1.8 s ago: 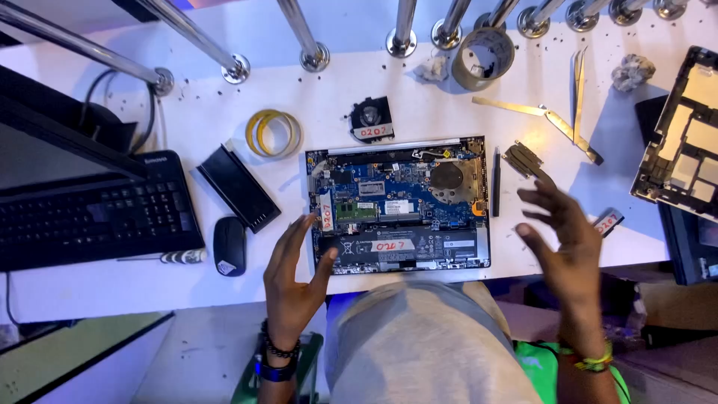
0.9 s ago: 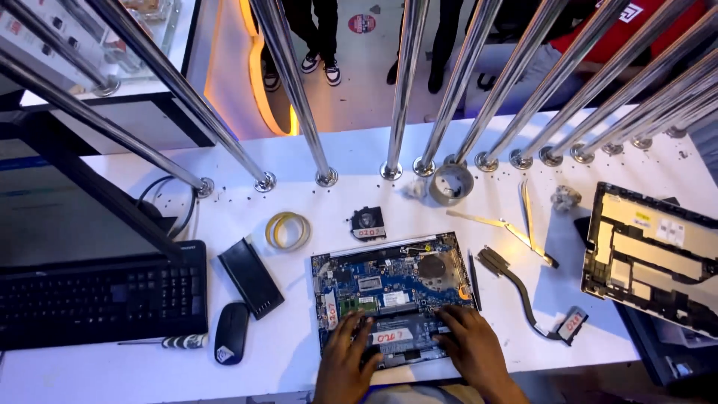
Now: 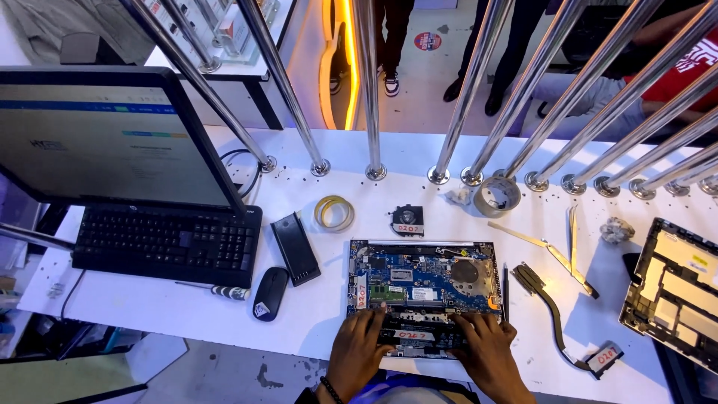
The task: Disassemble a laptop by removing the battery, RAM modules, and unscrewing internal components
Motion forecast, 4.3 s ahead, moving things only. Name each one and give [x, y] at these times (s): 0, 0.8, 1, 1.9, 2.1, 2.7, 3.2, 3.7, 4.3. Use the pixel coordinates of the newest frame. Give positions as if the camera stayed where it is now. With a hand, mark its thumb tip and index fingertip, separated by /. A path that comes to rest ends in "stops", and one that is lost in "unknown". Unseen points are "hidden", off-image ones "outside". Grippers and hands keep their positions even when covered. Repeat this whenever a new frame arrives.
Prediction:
long black laptop battery: [422, 334] [427, 333] [419, 335] [417, 308] [415, 307] [410, 316] [412, 313] [415, 322] [424, 315]
left hand: [395, 350]/[383, 305] [364, 348]/[362, 308] [360, 345]/[346, 312] [345, 318]/[338, 323] [348, 310]/[344, 291] [347, 318]/[345, 297] [355, 327]/[351, 297] [355, 330]/[350, 307] [359, 297]/[360, 289]
right hand: [450, 352]/[452, 316] [480, 357]/[495, 313] [477, 354]/[490, 325] [478, 324]/[490, 307] [475, 320]/[493, 301] [469, 328]/[479, 305] [467, 328]/[479, 298] [477, 343]/[489, 320] [518, 345]/[480, 329]

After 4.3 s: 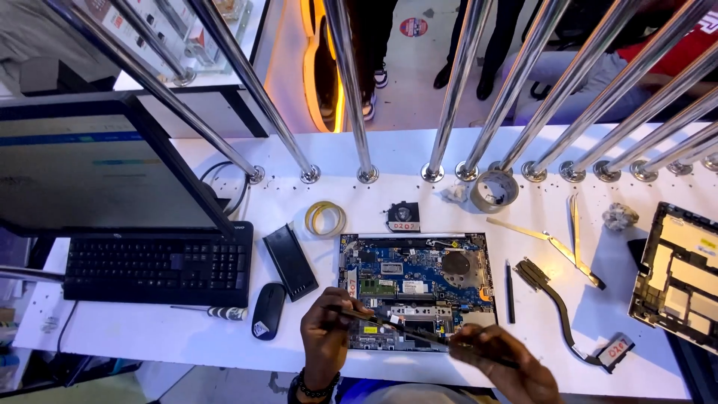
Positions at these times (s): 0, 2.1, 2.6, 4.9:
long black laptop battery: [417, 333] [517, 300] [536, 300] [470, 258]
left hand: [350, 315]/[350, 308] [510, 306]/[503, 288] [381, 307]/[361, 287] [339, 296]/[330, 266]
right hand: [520, 356]/[479, 338] [535, 342]/[548, 332] [533, 341]/[537, 323] [648, 183]/[671, 129]

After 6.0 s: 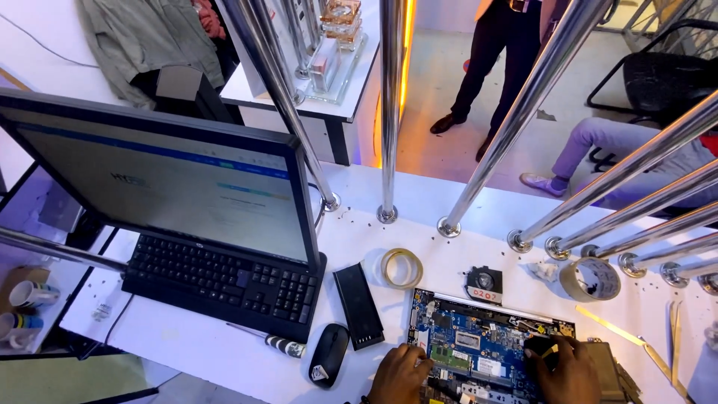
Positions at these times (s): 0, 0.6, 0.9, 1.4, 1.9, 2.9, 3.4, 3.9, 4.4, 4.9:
short black cable with connectors: hidden hidden [452, 388] [451, 375] [454, 371] [461, 364] [468, 377] [466, 378] [464, 326] [460, 338]
left hand: [426, 384]/[432, 362] [416, 376]/[435, 353] [432, 366]/[449, 350] [436, 385]/[440, 381] [446, 397]/[441, 389] [446, 356]/[455, 352] [464, 390]/[461, 380] [468, 394]/[472, 377] [442, 345]/[441, 322] [442, 353]/[440, 328]
right hand: [529, 351]/[552, 337] [565, 338]/[569, 344] [572, 348]/[573, 342] [457, 380]/[460, 370] [457, 392]/[449, 379] [500, 392]/[492, 371] [500, 374]/[512, 372] [484, 377]/[493, 378] [506, 337]/[508, 334] [492, 338]/[498, 324]

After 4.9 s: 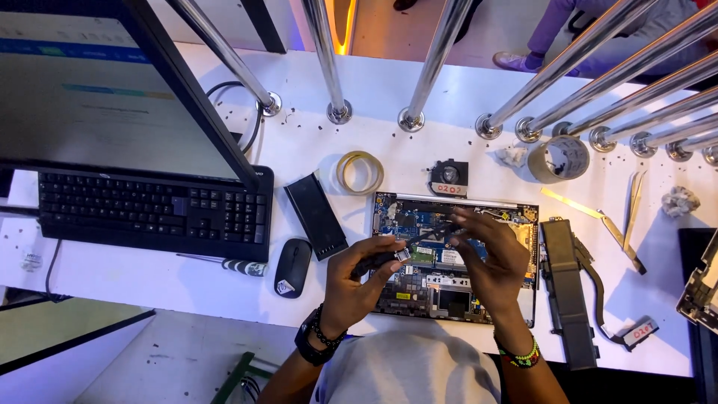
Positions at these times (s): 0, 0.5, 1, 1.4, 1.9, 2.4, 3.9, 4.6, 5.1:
short black cable with connectors: [421, 239] [411, 255] [358, 229] stops
left hand: [397, 261]/[394, 236] [395, 270]/[394, 254] [359, 254]/[355, 240] [352, 245]/[344, 237] [392, 236]/[387, 220] [392, 206]/[406, 191] [432, 234]/[437, 230] [465, 239]/[467, 227] [472, 209]/[480, 207]
right hand: [451, 237]/[457, 223] [432, 226]/[443, 210] [408, 229]/[412, 215] [494, 250]/[498, 239] [521, 276]/[535, 268] [515, 290]/[530, 278] [451, 240]/[444, 231] [466, 237]/[467, 229] [512, 245]/[508, 229]

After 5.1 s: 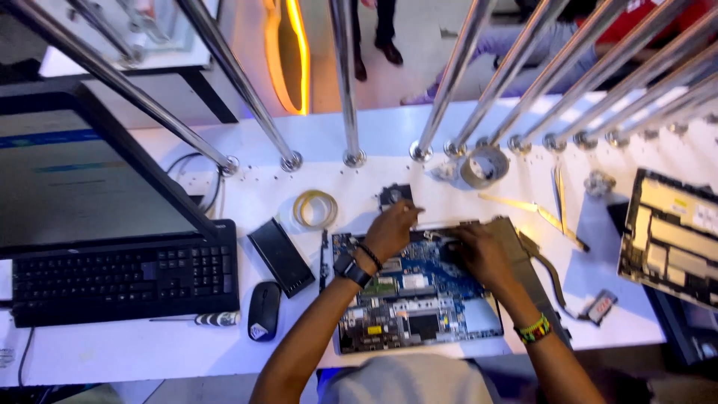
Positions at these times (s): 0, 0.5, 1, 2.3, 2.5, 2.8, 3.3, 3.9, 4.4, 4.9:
left hand: [412, 221]/[419, 218] [433, 244]/[433, 232] [434, 230]/[439, 227] [414, 230]/[419, 221] [403, 246]/[410, 233] [371, 292]/[373, 274] [371, 307]/[364, 310] [354, 319]/[338, 314] [349, 303]/[338, 309] [354, 311]/[359, 313]
right hand: [457, 247]/[450, 234] [464, 231]/[467, 225] [487, 233]/[490, 228] [457, 224]/[454, 216] [449, 246]/[447, 238] [425, 286]/[426, 275] [419, 292]/[420, 290] [424, 308]/[433, 305] [495, 304]/[506, 307] [539, 301]/[548, 303]

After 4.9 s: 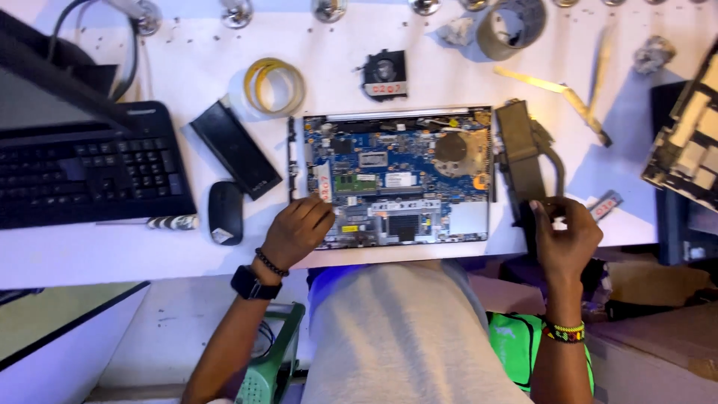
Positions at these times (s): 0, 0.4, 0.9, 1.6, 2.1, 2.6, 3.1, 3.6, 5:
heatsink with curved heat pipe: [558, 168] [561, 172] [571, 169] [574, 160] stops
thin black pry tool: [494, 177] [494, 177] [494, 177] [494, 177] [493, 161] [543, 161] [472, 160] [336, 165] [328, 135]
left hand: [328, 216]/[333, 218] [362, 211]/[362, 209] [410, 217]/[415, 211] [444, 153]/[458, 132] [450, 115]/[453, 111] [437, 135]/[439, 120] [322, 189]/[323, 174] [319, 201]/[314, 184] [302, 206]/[302, 188]
right hand: [538, 203]/[549, 205] [578, 204]/[592, 192] [578, 200]/[588, 189] [499, 191]/[507, 179] [498, 174]/[500, 160] [545, 165]/[545, 158] [458, 169]/[469, 163] [311, 169]/[306, 168] [292, 136]/[286, 131]

